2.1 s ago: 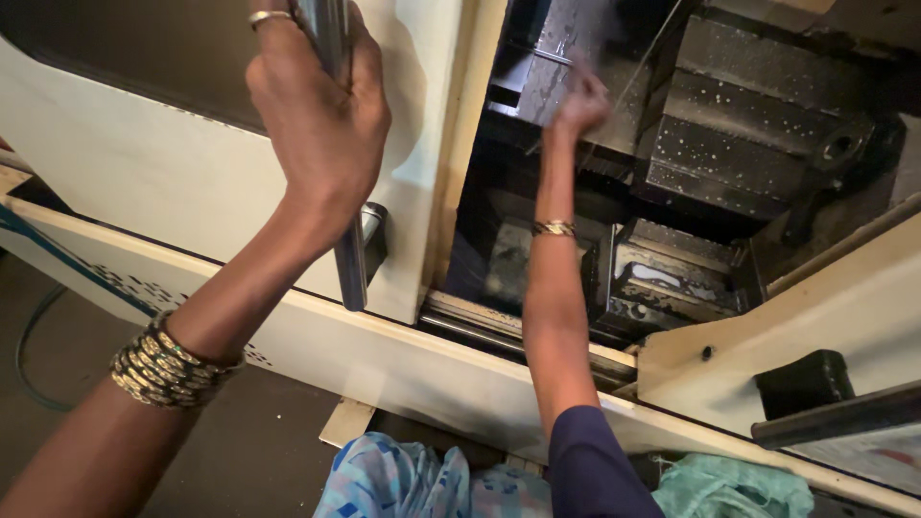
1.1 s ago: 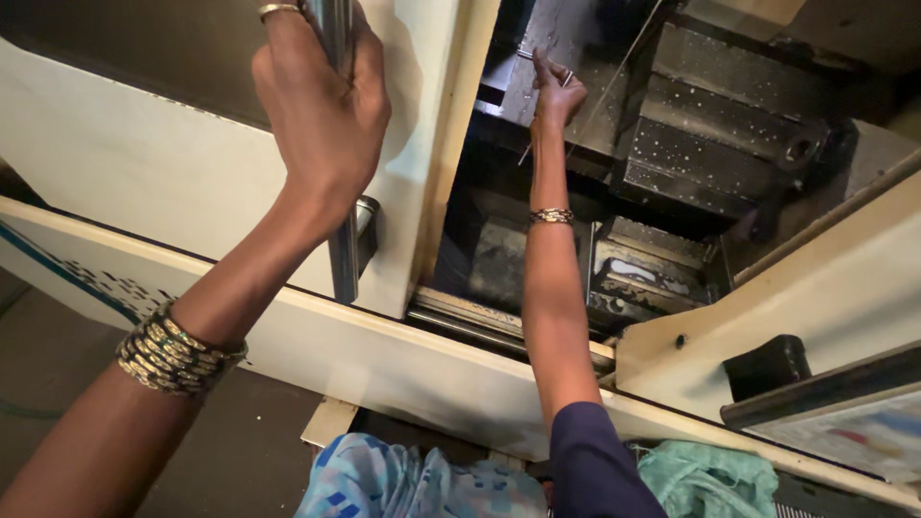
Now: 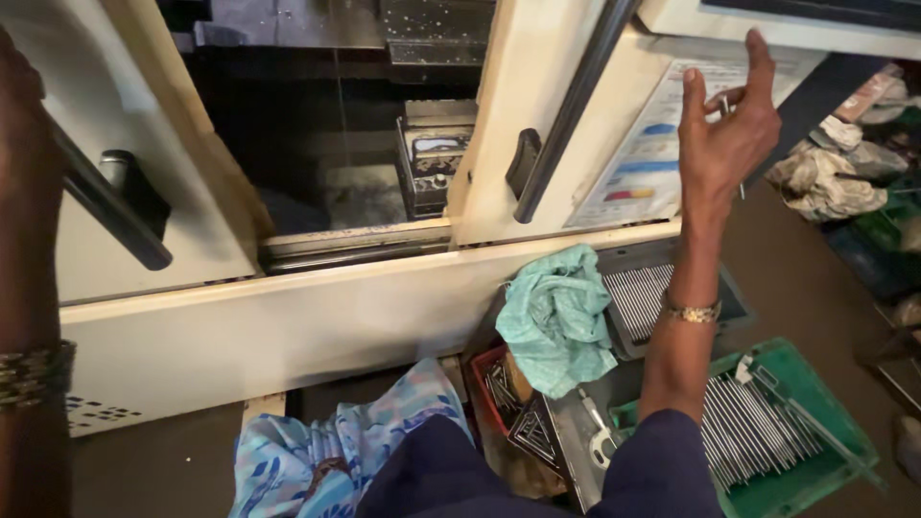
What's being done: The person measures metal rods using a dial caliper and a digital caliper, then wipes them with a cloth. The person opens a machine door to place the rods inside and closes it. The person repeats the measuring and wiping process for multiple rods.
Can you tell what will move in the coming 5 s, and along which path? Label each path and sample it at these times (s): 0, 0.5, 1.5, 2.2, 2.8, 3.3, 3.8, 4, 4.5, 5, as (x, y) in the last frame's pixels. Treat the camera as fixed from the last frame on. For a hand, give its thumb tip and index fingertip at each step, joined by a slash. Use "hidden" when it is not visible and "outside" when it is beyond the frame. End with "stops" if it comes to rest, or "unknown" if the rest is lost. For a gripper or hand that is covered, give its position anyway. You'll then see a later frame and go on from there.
cream sliding machine door with window: (108, 216) (118, 174) (268, 161) (223, 177) stops
thin steel rod: (731, 144) (756, 109) (561, 303) (484, 316) (451, 329) (435, 378) (442, 331) (461, 332) (467, 298) (467, 319)
mint green cloth: (557, 319) (557, 319) (557, 319) (557, 319) (561, 313) (452, 346) (528, 316) (437, 354) (413, 367) (458, 404)
left hand: (32, 3)/(27, 38) outside (470, 90)/(450, 82) (466, 346)/(468, 345) (437, 355)/(450, 374) (439, 408)/(449, 403) (417, 386)/(417, 401) (445, 366)/(435, 365) (423, 394)/(409, 380) (416, 425)/(418, 346)
right hand: (693, 85)/(754, 36) (730, 65)/outside (533, 294)/(524, 278) (495, 287)/(487, 270) (555, 290)/(568, 275) (437, 369)/(444, 354) (526, 297)/(522, 309) (475, 366)/(470, 379) (456, 366)/(445, 374) (465, 361)/(446, 363)

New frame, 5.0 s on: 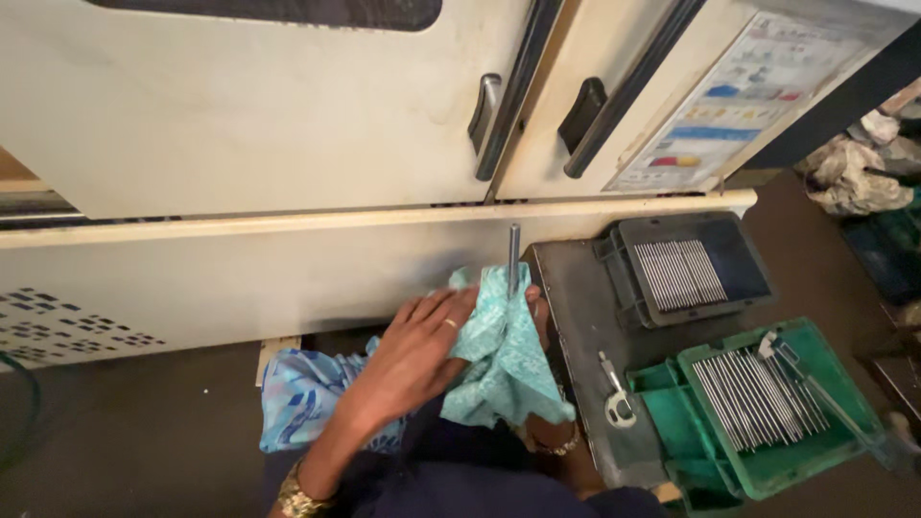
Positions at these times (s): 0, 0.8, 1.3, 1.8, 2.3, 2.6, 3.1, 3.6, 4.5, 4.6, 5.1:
thin steel rod: (512, 270) (346, 267) (402, 261) (427, 270) (458, 297) (506, 356) (518, 345) (492, 325) (488, 327) (487, 325) (440, 306)
mint green cloth: (501, 350) (592, 280) (602, 282) stops
silver micrometer: (616, 394) (616, 394) (616, 394) (616, 394) (616, 394) (616, 394) (616, 394) (623, 400) (598, 401) (585, 398) (503, 285)
left hand: (466, 363)/(475, 289) (342, 252)/(366, 232) (379, 244)/(406, 229) (418, 250)/(440, 238) (471, 304)/(485, 276) (495, 369)/(529, 342) (491, 332)/(509, 299) (489, 329)/(504, 344) (493, 332)/(495, 352) (499, 332)/(496, 348) (457, 294)/(462, 295)
right hand: (510, 310)/(487, 312) (593, 255)/(602, 263) (559, 273)/(575, 250) (608, 373)/(628, 370) (579, 357)/(587, 356) (520, 336)/(497, 327) (548, 317)/(534, 311) (601, 361)/(611, 363) (600, 378)/(606, 376) (590, 373)/(590, 369) (530, 280)/(513, 250)

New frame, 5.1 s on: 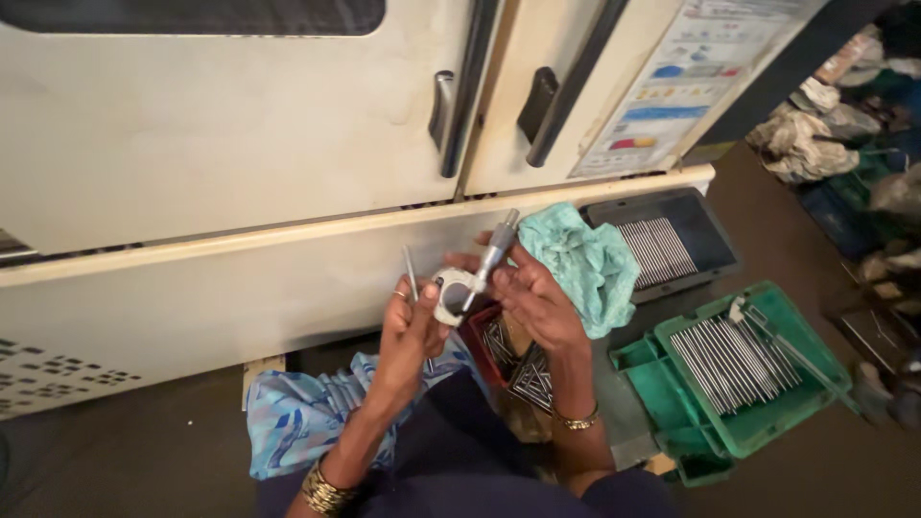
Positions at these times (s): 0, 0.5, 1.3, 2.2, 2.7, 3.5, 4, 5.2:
thin steel rod: (419, 305) (418, 293) (442, 294) (446, 305) (445, 306) (442, 306) (441, 306) (426, 309)
silver micrometer: (475, 276) (480, 241) (447, 251) (443, 269) (431, 272) (418, 268) (418, 266) (402, 276)
left hand: (434, 292)/(440, 293) (425, 295)/(437, 280) (441, 300)/(443, 274) (440, 309)/(442, 284) (438, 311)/(440, 283) (435, 311)/(435, 285) (434, 310)/(435, 286) (422, 308)/(421, 288)
right hand: (502, 270)/(484, 243) (511, 212)/(487, 182) (476, 201)/(442, 167) (475, 213)/(433, 182) (464, 219)/(427, 185) (453, 220)/(418, 191) (450, 221)/(417, 192) (466, 215)/(411, 194)

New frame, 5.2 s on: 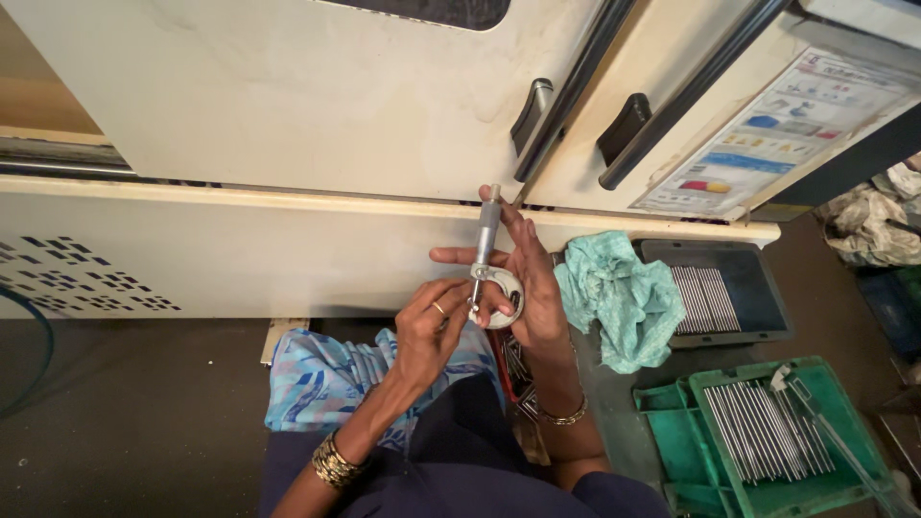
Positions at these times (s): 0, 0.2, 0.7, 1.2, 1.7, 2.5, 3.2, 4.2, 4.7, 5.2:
silver micrometer: (486, 263) (487, 264) (487, 261) (482, 261) (481, 261) (482, 262) (479, 257) (471, 249) (471, 249) (476, 254)
right hand: (538, 221)/(485, 191) (536, 221)/(485, 191) (534, 220)/(484, 190) (513, 222)/(478, 195) (498, 222)/(469, 199) (525, 218)/(477, 193) (520, 217)/(474, 191) (482, 211)/(460, 183) (481, 213)/(458, 193) (518, 215)/(478, 190)

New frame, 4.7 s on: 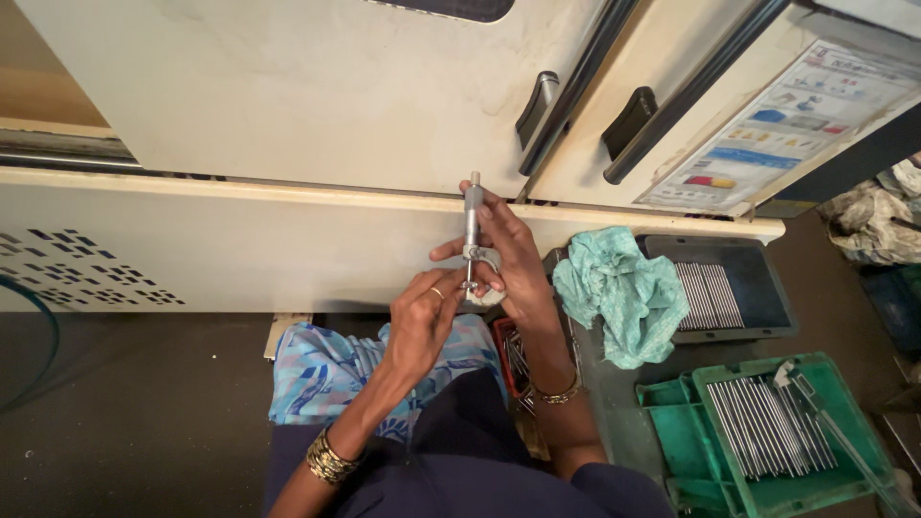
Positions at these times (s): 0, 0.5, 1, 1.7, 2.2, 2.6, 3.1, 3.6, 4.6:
cream sliding machine door with window: (338, 82) (338, 82) (338, 82) (338, 82) (338, 82) (335, 78) (279, 67) (193, 55) outside
thin steel rod: (468, 286) (468, 294) (466, 292) (466, 292) (439, 177) (582, 57) (540, 58) outside outside
silver micrometer: (473, 245) (479, 250) (480, 247) (480, 248) (605, 334) (618, 383) (617, 372) (622, 387) hidden
left hand: (459, 293)/(466, 270) (461, 294)/(467, 273) (460, 294)/(467, 273) (461, 294)/(467, 276) (457, 176)/(456, 183) (627, 20)/outside (556, 35)/outside outside outside
right hand: (484, 207)/(460, 188) (521, 210)/(480, 184) (529, 210)/(482, 183) (486, 220)/(465, 203) (589, 338)/(605, 335) (616, 382)/(628, 379) (604, 372)/(630, 358) (513, 240)/(522, 222) outside

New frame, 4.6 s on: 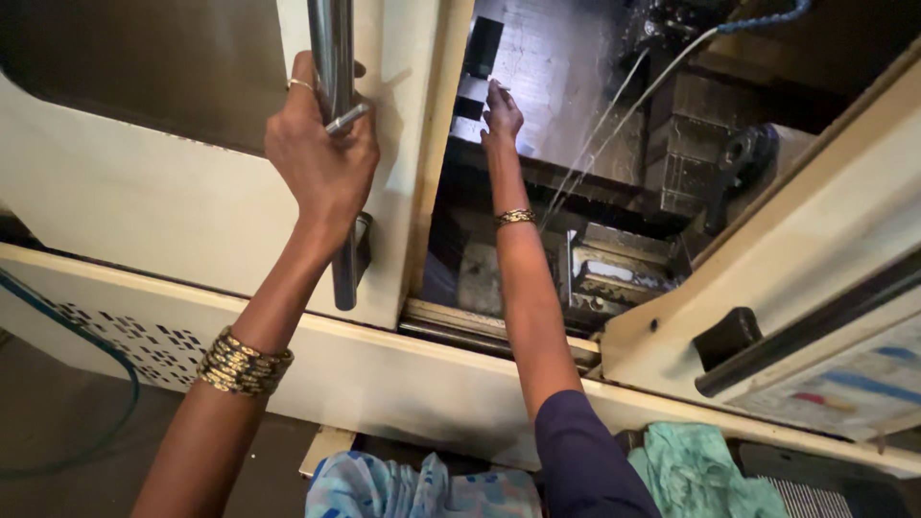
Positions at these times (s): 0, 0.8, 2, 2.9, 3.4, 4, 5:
cream sliding machine door with window: (194, 180) (159, 184) (157, 179) (154, 177) (198, 193) (373, 196) (468, 264)
thin steel rod: (340, 124) (286, 114) (284, 115) (288, 111) hidden hidden (608, 264)
mint green cloth: (698, 475) (698, 475) (698, 475) (698, 475) (698, 475) (698, 475) outside
left hand: (351, 102)/(344, 71) (292, 94)/(293, 62) (292, 96)/(288, 62) (298, 92)/(289, 56) (294, 111)/(288, 96) (382, 145)/(377, 155) (618, 253)/(628, 218)
right hand: (497, 54)/(496, 65) (506, 101)/(512, 94) (497, 88)/(512, 66) (475, 113)/(508, 66) (517, 254)/(527, 249) outside (668, 493)/(713, 478)

